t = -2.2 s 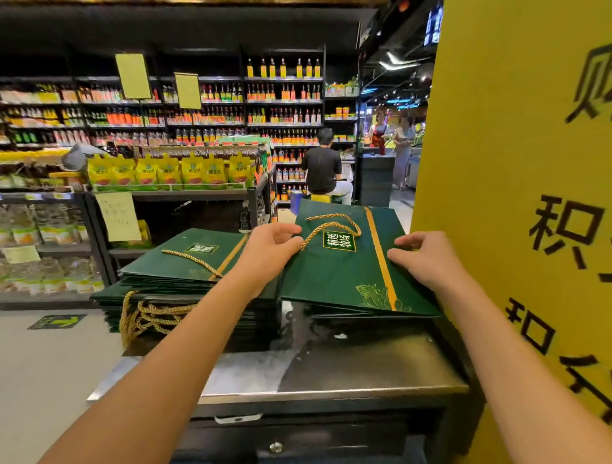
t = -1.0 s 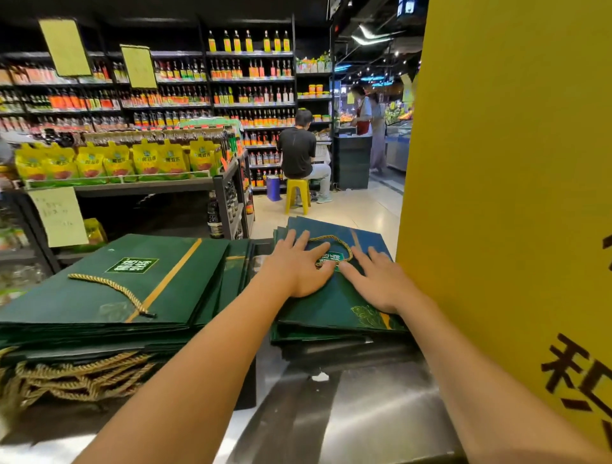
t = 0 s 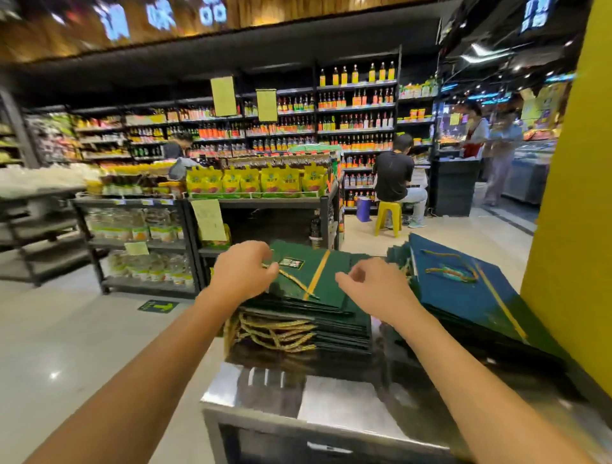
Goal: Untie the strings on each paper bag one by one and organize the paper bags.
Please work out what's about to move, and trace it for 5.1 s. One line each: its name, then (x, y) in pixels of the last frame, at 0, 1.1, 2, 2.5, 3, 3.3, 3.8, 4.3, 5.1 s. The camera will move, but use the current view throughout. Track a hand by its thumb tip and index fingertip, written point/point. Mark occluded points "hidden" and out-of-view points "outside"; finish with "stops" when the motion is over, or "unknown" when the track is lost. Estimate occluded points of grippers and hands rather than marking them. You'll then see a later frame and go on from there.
green paper bag with gold rope handles: (298, 275) (347, 300) (351, 322) (351, 355) (352, 398) (357, 403) (356, 407) (357, 406) (355, 419)
left hand: (278, 261)/(269, 259) (286, 342)/(276, 327) (302, 336)/(290, 322) (296, 345)/(288, 359) (295, 379)/(279, 395) (281, 363)/(298, 361) (286, 355)/(295, 337) (293, 351)/(295, 332) (309, 366)/(303, 338)
right hand: (337, 272)/(353, 292) (413, 352)/(420, 316) (380, 459)/(391, 414) (388, 401)/(378, 387) (316, 340)/(320, 333) (308, 341)/(308, 333) (308, 348)/(305, 339) (320, 349)/(304, 340) (301, 330)/(306, 350)

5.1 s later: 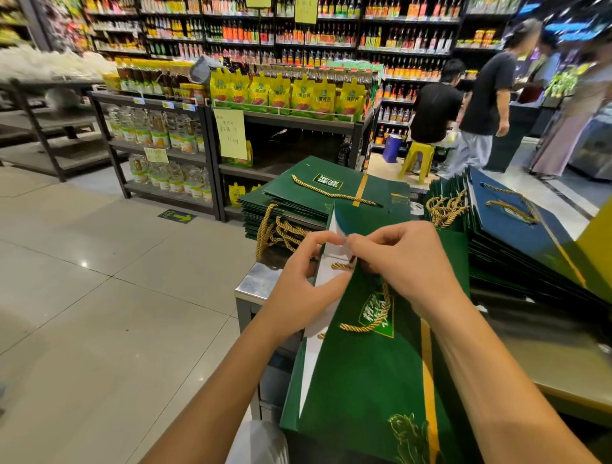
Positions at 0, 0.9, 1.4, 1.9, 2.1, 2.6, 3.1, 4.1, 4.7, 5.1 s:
green paper bag with gold rope handles: (390, 325) (391, 325) (391, 325) (368, 317) (365, 316) (392, 210) (442, 159) (395, 294) (385, 297) (387, 294)
left hand: (351, 271)/(347, 245) (315, 254)/(319, 258) (332, 269)/(320, 234) (314, 274)/(302, 237) (309, 271)/(294, 246) (305, 170)/(311, 167) (311, 150)/(329, 127) (326, 258)/(322, 255) stops
right hand: (349, 236)/(352, 255) (364, 229)/(366, 241) (349, 266)/(342, 247) (405, 299)/(438, 288) (424, 307)/(459, 323) (489, 203)/(487, 219) (551, 155)/(536, 166) (309, 239)/(332, 241) (361, 237)/(360, 247) (369, 249)/(373, 241)

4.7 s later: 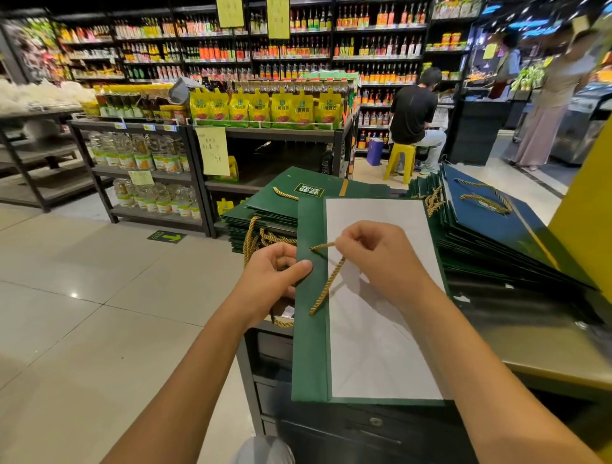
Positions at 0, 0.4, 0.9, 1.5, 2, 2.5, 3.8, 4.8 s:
green paper bag with gold rope handles: (368, 297) (370, 294) (371, 296) (371, 295) (379, 294) (383, 275) (379, 286) (378, 292)
left hand: (308, 264)/(308, 260) (308, 263)/(308, 261) (308, 265)/(307, 261) (309, 264)/(309, 260) (314, 257)/(308, 274) (299, 258)/(302, 264) (317, 267)/(317, 271) (310, 269)/(314, 266)
right hand: (339, 241)/(339, 251) (349, 252)/(351, 244) (326, 304)/(324, 305) (354, 281)/(356, 264) (435, 282)/(472, 318) (453, 251)/(450, 270) (409, 263)/(408, 254) (333, 258)/(338, 260)

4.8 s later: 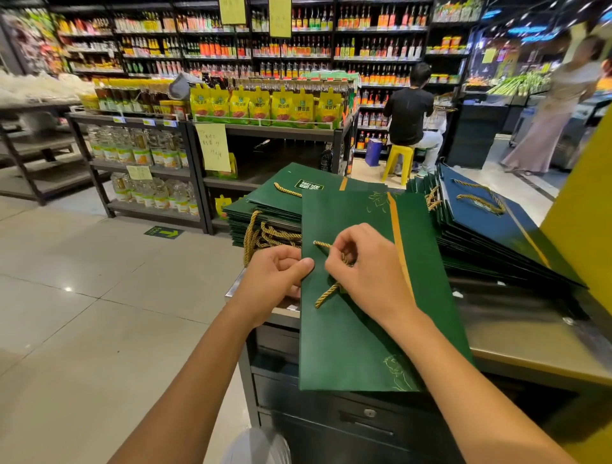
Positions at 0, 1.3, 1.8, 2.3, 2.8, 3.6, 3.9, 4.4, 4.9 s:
green paper bag with gold rope handles: (375, 285) (371, 287) (378, 289) (396, 245) (516, 180) (496, 208) (491, 219) (506, 211) (506, 211)
left hand: (309, 262)/(313, 260) (308, 259)/(312, 259) (308, 255)/(305, 246) (310, 237)/(319, 203) (456, 182)/(450, 142) (481, 185)/(480, 167) (470, 214)/(469, 195) (466, 190)/(456, 194) (288, 179)/(276, 179)
right hand: (333, 251)/(337, 254) (356, 289)/(355, 273) (422, 305)/(435, 280) (438, 257)/(449, 230) (540, 199)/(553, 182) (492, 210)/(501, 202) (487, 222)/(498, 211) (494, 210)/(494, 208) (354, 198)/(370, 217)

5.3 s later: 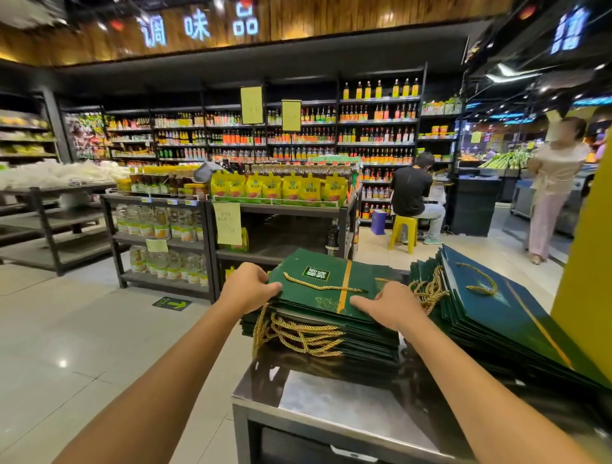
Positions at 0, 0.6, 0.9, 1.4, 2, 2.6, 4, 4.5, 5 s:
green paper bag with gold rope handles: (323, 283) (341, 304) (362, 351) (367, 359) (381, 402) (388, 413) (385, 416) (383, 415) (385, 410)
left hand: (283, 284)/(270, 294) (285, 315)/(276, 305) (308, 360)/(296, 329) (321, 382)/(305, 344) (329, 425)/(314, 380) (333, 427)/(324, 392) (324, 363)/(324, 341) (328, 357)/(333, 353) (299, 347)/(299, 349)
right hand: (350, 296)/(379, 308) (394, 330)/(409, 316) (426, 411)/(441, 388) (428, 397)/(438, 356) (402, 379)/(400, 381) (339, 353)/(341, 347) (345, 353)/(319, 341) (342, 354)/(320, 346) (344, 352)/(324, 342)

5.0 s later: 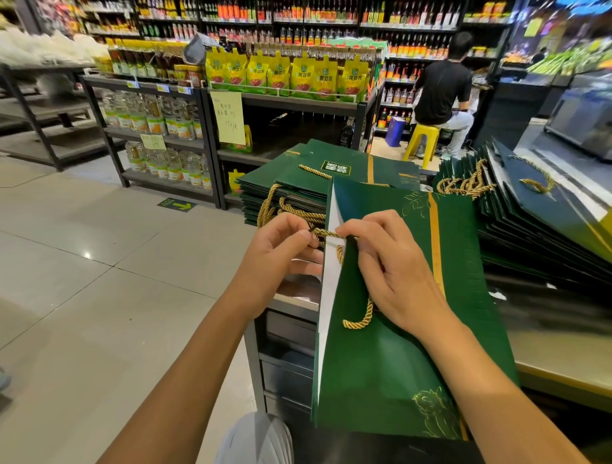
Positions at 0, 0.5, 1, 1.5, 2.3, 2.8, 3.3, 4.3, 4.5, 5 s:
green paper bag with gold rope handles: (404, 301) (403, 304) (396, 302) (405, 255) (406, 260) (405, 284) (399, 280) (396, 286) (397, 290) (401, 289)
left hand: (311, 234)/(311, 236) (335, 269)/(336, 241) (333, 257)/(335, 253) (316, 221)/(302, 245) (297, 262)/(310, 217) (332, 249)/(329, 251) (328, 247)/(320, 248) (328, 250)/(328, 251) stops
right hand: (364, 241)/(341, 229) (346, 254)/(343, 236) (456, 292)/(483, 292) (493, 244)/(528, 284) (476, 268)/(476, 238) (448, 268)/(450, 252) (305, 221)/(318, 221) (350, 224)/(350, 231) (347, 231)/(349, 234) (339, 285)/(336, 287)

